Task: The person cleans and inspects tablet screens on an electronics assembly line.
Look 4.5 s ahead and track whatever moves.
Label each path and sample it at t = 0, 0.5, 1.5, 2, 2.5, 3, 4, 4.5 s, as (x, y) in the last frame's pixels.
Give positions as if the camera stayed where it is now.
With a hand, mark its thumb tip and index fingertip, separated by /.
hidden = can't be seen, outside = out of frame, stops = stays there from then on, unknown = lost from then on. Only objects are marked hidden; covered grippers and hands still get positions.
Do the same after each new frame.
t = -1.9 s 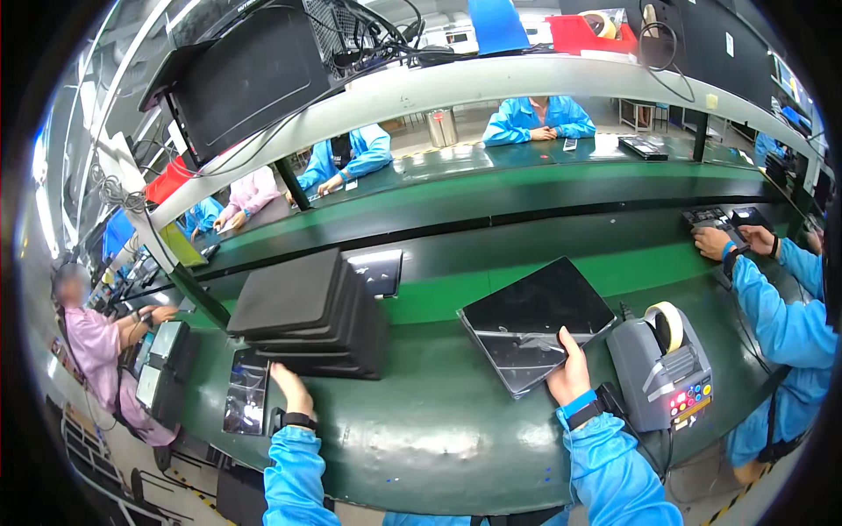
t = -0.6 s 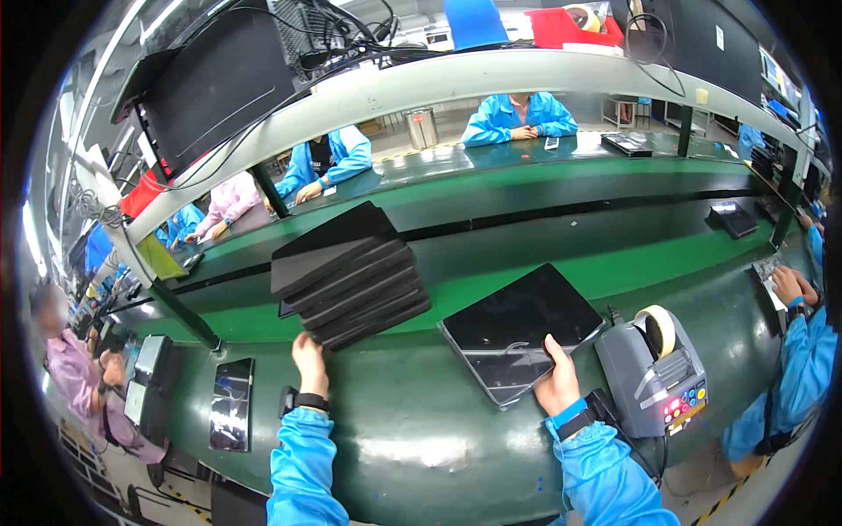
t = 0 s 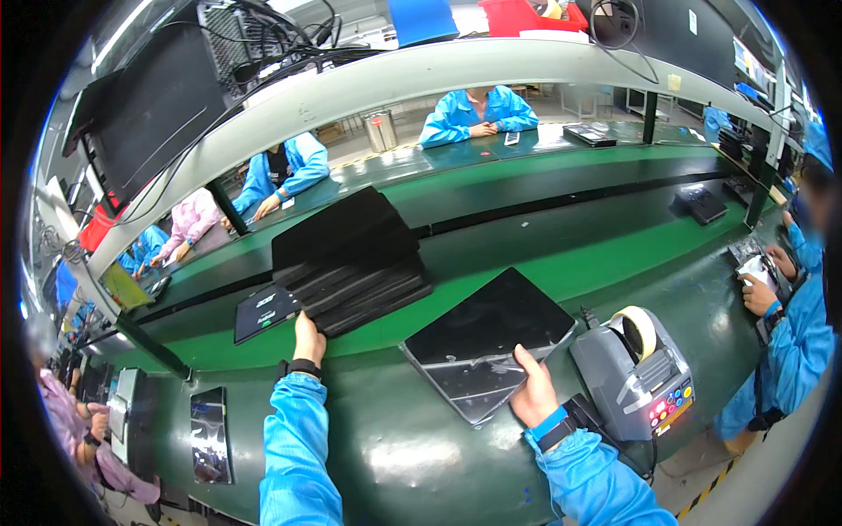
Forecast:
stack of black foam pads: (350, 262) (233, 301) stops
black tablet: (488, 343) (475, 361) (470, 424) (485, 425) stops
small piece of tape: hidden hidden hidden hidden (670, 422) (541, 387) (522, 360) hidden
left hand: (303, 302)/(317, 293) (289, 318)/(298, 316) (416, 384)/(404, 402) (449, 359)/(438, 364) (465, 353)/(463, 349) (469, 353)/(467, 347) stops
right hand: (520, 348)/(516, 342) (503, 362)/(501, 351) (503, 396)/(525, 409) (532, 395)/(545, 406) (675, 425)/(663, 429) (552, 383)/(554, 394) (522, 359)/(537, 366) (519, 354)/(532, 368)

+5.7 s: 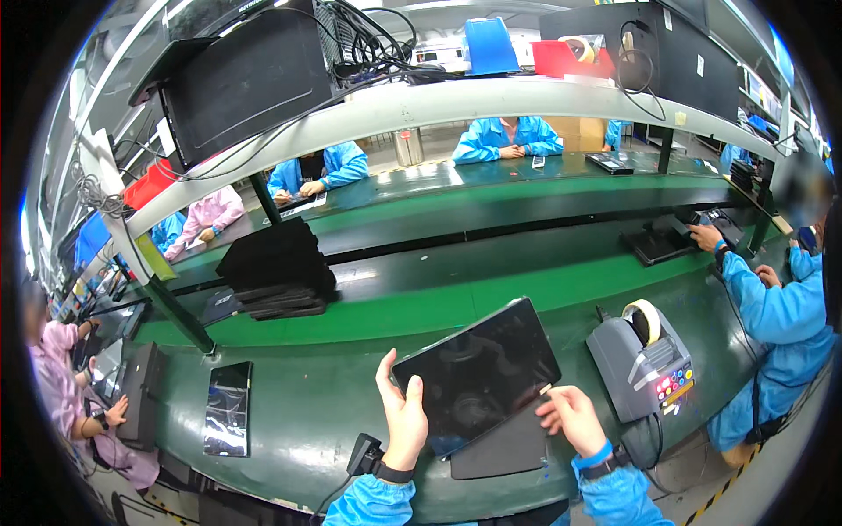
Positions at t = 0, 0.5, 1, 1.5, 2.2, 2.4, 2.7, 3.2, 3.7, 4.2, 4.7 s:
black tablet: (478, 376) (488, 373) (498, 379) (515, 411) (512, 424) (514, 418) (517, 414) (500, 405) (472, 377) (479, 368) (427, 335)
small piece of tape: (545, 389) (540, 385) hidden hidden hidden hidden hidden hidden (545, 391) (544, 400) (479, 354)
small piece of tape: hidden hidden (680, 403) (515, 418) (502, 399) (499, 394) (492, 385) (477, 371) (429, 352) (450, 326) (394, 303)
left hand: (418, 377)/(397, 353) (417, 391)/(404, 374) (438, 405)/(425, 388) (464, 417)/(451, 398) (471, 420)/(458, 400) (467, 417)/(455, 398) (466, 413)/(454, 392) (448, 392)/(437, 375) (406, 372)/(399, 360) (420, 378)/(432, 375) (371, 346)/(387, 343)
right hand: (559, 393)/(552, 395) (676, 427)/(668, 425) (690, 403)/(682, 406) (532, 428)/(541, 414) (512, 399)/(513, 390) (502, 391)/(512, 383) (502, 400)/(495, 385) (517, 387)/(522, 359) (541, 351)/(534, 361) (555, 349)/(540, 363) (568, 344)/(551, 351)

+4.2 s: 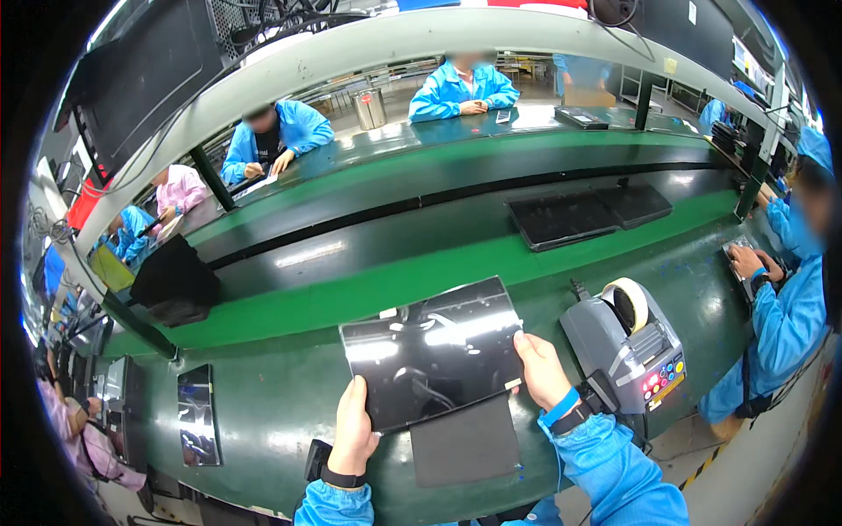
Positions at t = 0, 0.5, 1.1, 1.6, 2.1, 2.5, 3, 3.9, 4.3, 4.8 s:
black tablet: (433, 354) (374, 318) (315, 285) stops
black tablet: (562, 218) (562, 218) (562, 218) (560, 210) (513, 255) (473, 416) stops
dark gray foam pad: hidden hidden hidden (522, 244) (490, 284) hidden hidden hidden hidden hidden
small piece of tape: (512, 384) (436, 335) (344, 301) stops
small piece of tape: (388, 313) (327, 289) hidden hidden hidden hidden hidden hidden hidden hidden
small piece of tape: hidden hidden hidden hidden hidden hidden hidden (637, 404) (519, 349) (515, 350)
left hand: (360, 376)/(375, 370) (306, 341)/(324, 335) (347, 263)/(344, 263) (477, 214)/(480, 223) (452, 290)/(450, 289) outside/(499, 525) (394, 348)/(393, 345) (411, 328)/(397, 335) stops
right hand: (517, 333)/(501, 349) (533, 325)/(513, 333) (511, 332)/(496, 344) (503, 338)/(493, 349) (530, 326)/(507, 319) (499, 385)/(489, 379) (517, 386)/(535, 370) (638, 404)/(630, 415) (520, 346)/(526, 361) (526, 336)/(535, 353)

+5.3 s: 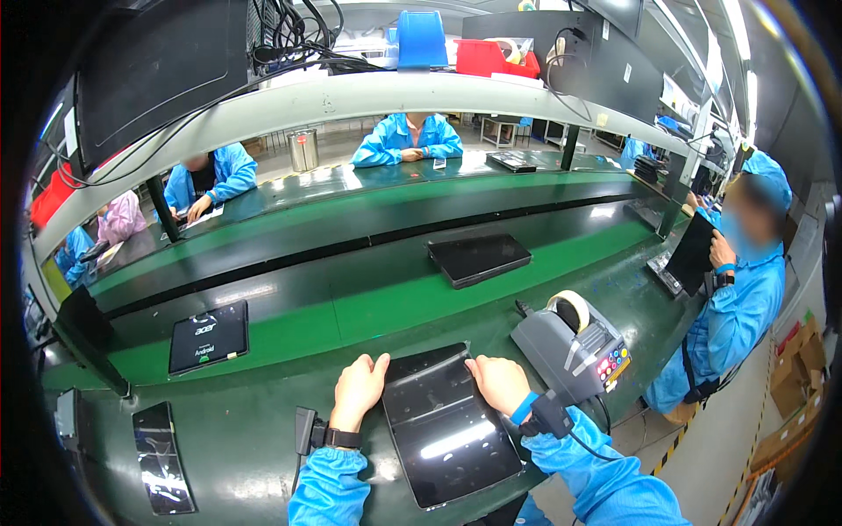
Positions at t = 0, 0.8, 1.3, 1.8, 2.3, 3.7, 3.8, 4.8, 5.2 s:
black tablet: (449, 425) (451, 420) (451, 421) (450, 417) (456, 419) (447, 340) (449, 345) (437, 355) (451, 379)
small piece of tape: hidden hidden hidden (481, 361) (491, 362) (516, 358) (518, 358) (514, 393) (511, 423)
left hand: (386, 355)/(372, 374) (387, 347)/(367, 370) (392, 343)/(393, 353) (388, 342)/(391, 352) (394, 342)/(398, 352) (382, 350)/(381, 333) (377, 351)/(377, 335) (352, 340)/(351, 323) (380, 354)/(371, 330)
right hand: (468, 363)/(483, 371) (472, 351)/(476, 373) (485, 349)/(467, 364) (490, 359)/(489, 363) (492, 349)/(477, 374) (489, 359)/(480, 343) (488, 364)/(479, 354) (545, 366)/(552, 349) (536, 369)/(522, 359)

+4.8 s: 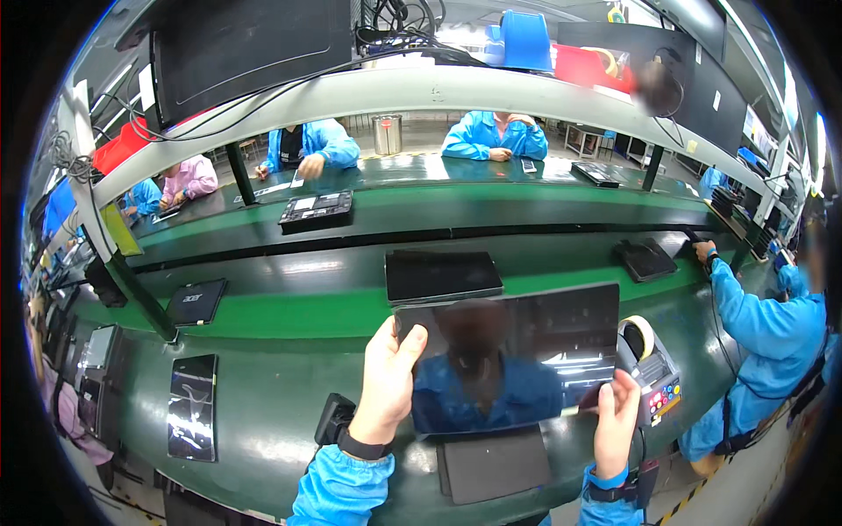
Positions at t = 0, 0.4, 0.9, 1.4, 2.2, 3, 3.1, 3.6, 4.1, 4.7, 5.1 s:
black tablet: (507, 359) (514, 384) (501, 391) (487, 410) (515, 446) (485, 422) (481, 418) (470, 410) (464, 411) (394, 293) (399, 293)
small piece of tape: (570, 410) (559, 440) (543, 449) (539, 468) (546, 517) (548, 502) (549, 496) (541, 488) (540, 486) (451, 314) (442, 309)
small piece of tape: hidden hidden hidden (656, 421) (541, 413) (536, 392) (533, 388) hidden hidden (330, 267) (347, 261)
left hand: (426, 331)/(428, 313) (452, 349)/(446, 323) (452, 354)/(442, 321) (462, 372)/(460, 345) (504, 414)/(509, 383) (479, 396)/(483, 369) (480, 396)/(482, 366) (466, 383)/(467, 352) (468, 379)/(469, 351) (340, 264)/(343, 267) (362, 259)/(355, 265)
right hand: (603, 388)/(612, 372) (595, 389)/(582, 377) (577, 405)/(572, 409) (665, 420)/(648, 425) (543, 424)/(565, 407) (532, 416)/(545, 402) (533, 411)/(544, 400) (515, 382)/(524, 377) (535, 384)/(540, 381) (584, 451)/(575, 461) (587, 454)/(576, 464)

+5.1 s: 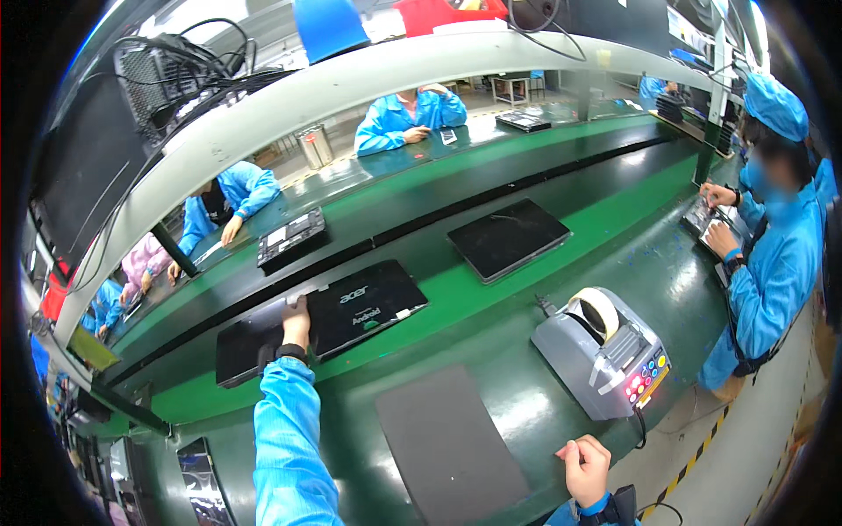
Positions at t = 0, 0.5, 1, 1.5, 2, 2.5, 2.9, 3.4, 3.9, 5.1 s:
black tablet: (362, 308) (346, 310) (313, 325) stops
black tablet: (509, 239) (509, 239) (509, 239) (498, 239) (429, 439) (462, 465) (461, 442) (473, 440) stops
small piece of tape: (403, 314) hidden hidden hidden hidden (289, 383) stops
small piece of tape: hidden hidden hidden hidden hidden hidden hidden (651, 396) (651, 394) (568, 433)
left hand: (304, 296)/(302, 301) (394, 325)/(382, 319) (432, 269)/(433, 283) (455, 249)/(454, 255) (411, 434)/(399, 411) (400, 512)/(400, 503) (377, 412)/(373, 403) (425, 365)/(421, 360) stops
right hand: (572, 444)/(565, 455) (569, 448)/(563, 458) (569, 450)/(563, 460) (576, 448)/(569, 458) (537, 434)/(535, 396) (503, 420)/(497, 408) (498, 415)/(509, 402) (628, 425)/(617, 431) (660, 389)/(647, 397) (583, 422)/(583, 430)

